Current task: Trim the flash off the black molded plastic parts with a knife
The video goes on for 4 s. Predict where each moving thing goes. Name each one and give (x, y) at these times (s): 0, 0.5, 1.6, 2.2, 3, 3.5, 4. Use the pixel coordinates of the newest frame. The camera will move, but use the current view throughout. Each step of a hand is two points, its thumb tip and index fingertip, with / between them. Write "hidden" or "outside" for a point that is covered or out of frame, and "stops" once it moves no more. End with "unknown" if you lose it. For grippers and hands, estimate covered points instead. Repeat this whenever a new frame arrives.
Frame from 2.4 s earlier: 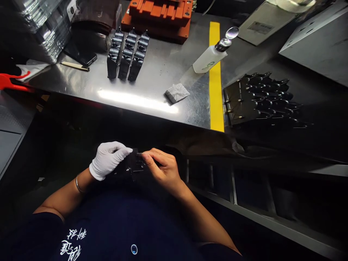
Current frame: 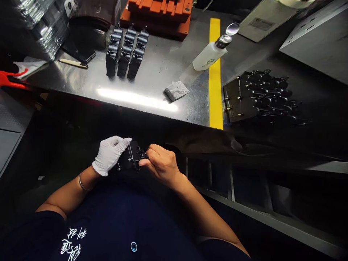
black molded plastic part: (129, 157) (126, 155) (128, 152) (133, 154) (152, 61) (145, 53) (145, 53)
black molded plastic part: (262, 117) (262, 117) (262, 117) (262, 117) (262, 117) (197, 117) (159, 118)
slim trimming knife: (147, 156) (162, 152) (144, 150) (147, 156) hidden hidden (223, 140)
left hand: (130, 138)/(123, 149) (128, 133)/(127, 146) (127, 132)/(123, 145) (130, 136)/(125, 145) (125, 125)/(124, 123) (115, 135)/(113, 136) (160, 112)/(159, 108)
right hand: (139, 160)/(150, 165) (148, 148)/(146, 151) (144, 153)/(146, 164) (141, 173)/(150, 170) (151, 58)/(158, 58) unknown

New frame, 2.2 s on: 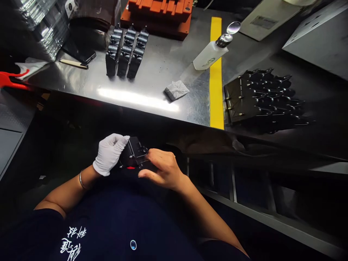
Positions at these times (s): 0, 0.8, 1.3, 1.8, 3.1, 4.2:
black molded plastic part: (132, 154) (152, 61) (146, 51) stops
black molded plastic part: (263, 119) (263, 119) (198, 118) (160, 117) (135, 132) (131, 126)
slim trimming knife: (147, 155) hidden hidden (223, 140) (185, 119) (188, 92)
folded gray wiping cloth: (176, 90) (176, 90) (176, 90) (176, 90) (145, 106) (182, 88)
left hand: (129, 136)/(124, 144) (124, 125)/(124, 122) (115, 134)/(113, 136) (159, 111)/(159, 108) (128, 114)/(145, 120) (119, 110)/(142, 123)
right hand: (140, 172)/(149, 170) (151, 57)/(158, 57) unknown

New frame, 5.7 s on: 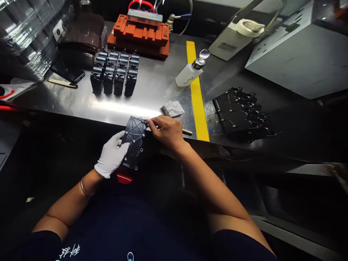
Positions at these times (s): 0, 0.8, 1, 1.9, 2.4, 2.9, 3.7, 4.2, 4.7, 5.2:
black molded plastic part: (133, 142) (134, 142) (134, 141) (134, 141) (133, 140) (134, 139) (119, 153) (112, 162) (112, 167) (111, 168)
slim trimming knife: (167, 127) (169, 136) (171, 136) (169, 141) (168, 143) (167, 150) (147, 162) (137, 163) (131, 163) (129, 163)
left hand: (131, 143)/(127, 131) (131, 143)/(127, 132) (131, 143)/(126, 131) (130, 143)/(126, 131) (130, 143)/(126, 130) (130, 142)/(125, 130) (116, 160)/(114, 160) (109, 159)/(111, 148) (112, 167)/(110, 153) (110, 167)/(107, 159)
right hand: (148, 119)/(151, 125) (151, 130)/(152, 134) (149, 134)/(152, 138) (150, 134)/(151, 137) (150, 136)/(150, 139) (147, 138)/(147, 142) (139, 153)/(138, 148) (138, 164)/(132, 160) (130, 165)/(127, 164) (128, 166)/(127, 165)

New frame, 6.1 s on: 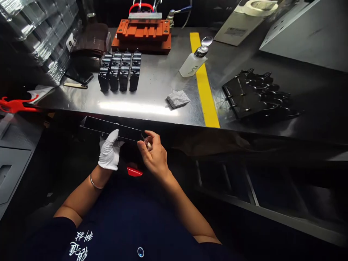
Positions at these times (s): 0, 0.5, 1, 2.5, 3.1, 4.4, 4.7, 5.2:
black molded plastic part: (113, 130) hidden hidden (117, 137) (120, 165) (129, 161) (133, 152) (134, 155)
slim trimming knife: (148, 144) (135, 141) (146, 142) (141, 164) (157, 141) (165, 148) (158, 148) (170, 154)
right hand: (138, 142)/(142, 134) (133, 143)/(132, 142) (143, 144)/(141, 146) (136, 166)/(132, 163) (152, 140)/(149, 138) (147, 144)/(144, 145) (148, 151)/(153, 148) (147, 163)/(162, 162)

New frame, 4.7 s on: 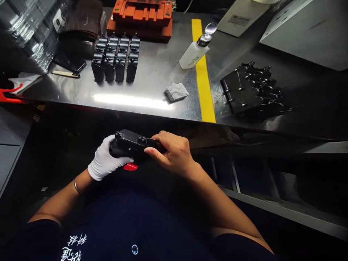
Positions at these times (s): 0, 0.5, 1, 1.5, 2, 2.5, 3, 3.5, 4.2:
black molded plastic part: (129, 146) (130, 150) (130, 150) (128, 154) (128, 156) (127, 161) (127, 160) (125, 154) (115, 139)
slim trimming knife: (155, 144) (168, 149) (168, 151) (168, 153) (153, 161) (158, 156) (150, 156) (154, 172) (142, 147)
left hand: (130, 158)/(117, 136) (132, 165)/(123, 141) (131, 163)/(122, 142) (124, 160)/(123, 146) (123, 161)/(127, 153) (125, 164)/(129, 151) (126, 159)/(131, 150) (124, 157)/(127, 146) (117, 138)/(120, 135)
right hand: (145, 147)/(150, 143) (144, 159)/(158, 157) (144, 160)/(159, 160) (151, 150)/(153, 157) (150, 164)/(168, 171) (141, 178)/(153, 163) (140, 169)/(150, 157) (150, 175)/(159, 172) (138, 142)/(133, 143)

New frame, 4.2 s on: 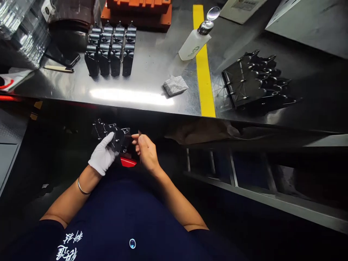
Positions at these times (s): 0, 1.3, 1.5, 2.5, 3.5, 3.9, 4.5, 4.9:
black molded plastic part: (111, 136) (115, 140) (117, 139) (118, 141) (116, 140) (110, 140) (112, 141) (119, 146)
slim trimming knife: (139, 144) (142, 143) (140, 150) (154, 150) (150, 142) (143, 138) (137, 150) (141, 139)
left hand: (114, 135)/(117, 132) (118, 142)/(124, 141) (121, 154)/(125, 141) (116, 138)/(125, 143) (116, 137)/(122, 133) (112, 146)/(117, 138) (117, 145)/(121, 140) (114, 141)/(118, 137)
right hand: (135, 139)/(130, 139) (138, 143)/(138, 144) (142, 149)/(137, 155) (144, 152)/(146, 150) (138, 138)/(137, 143) (139, 141)/(136, 143) (128, 158)/(141, 155) (139, 139)/(140, 144)

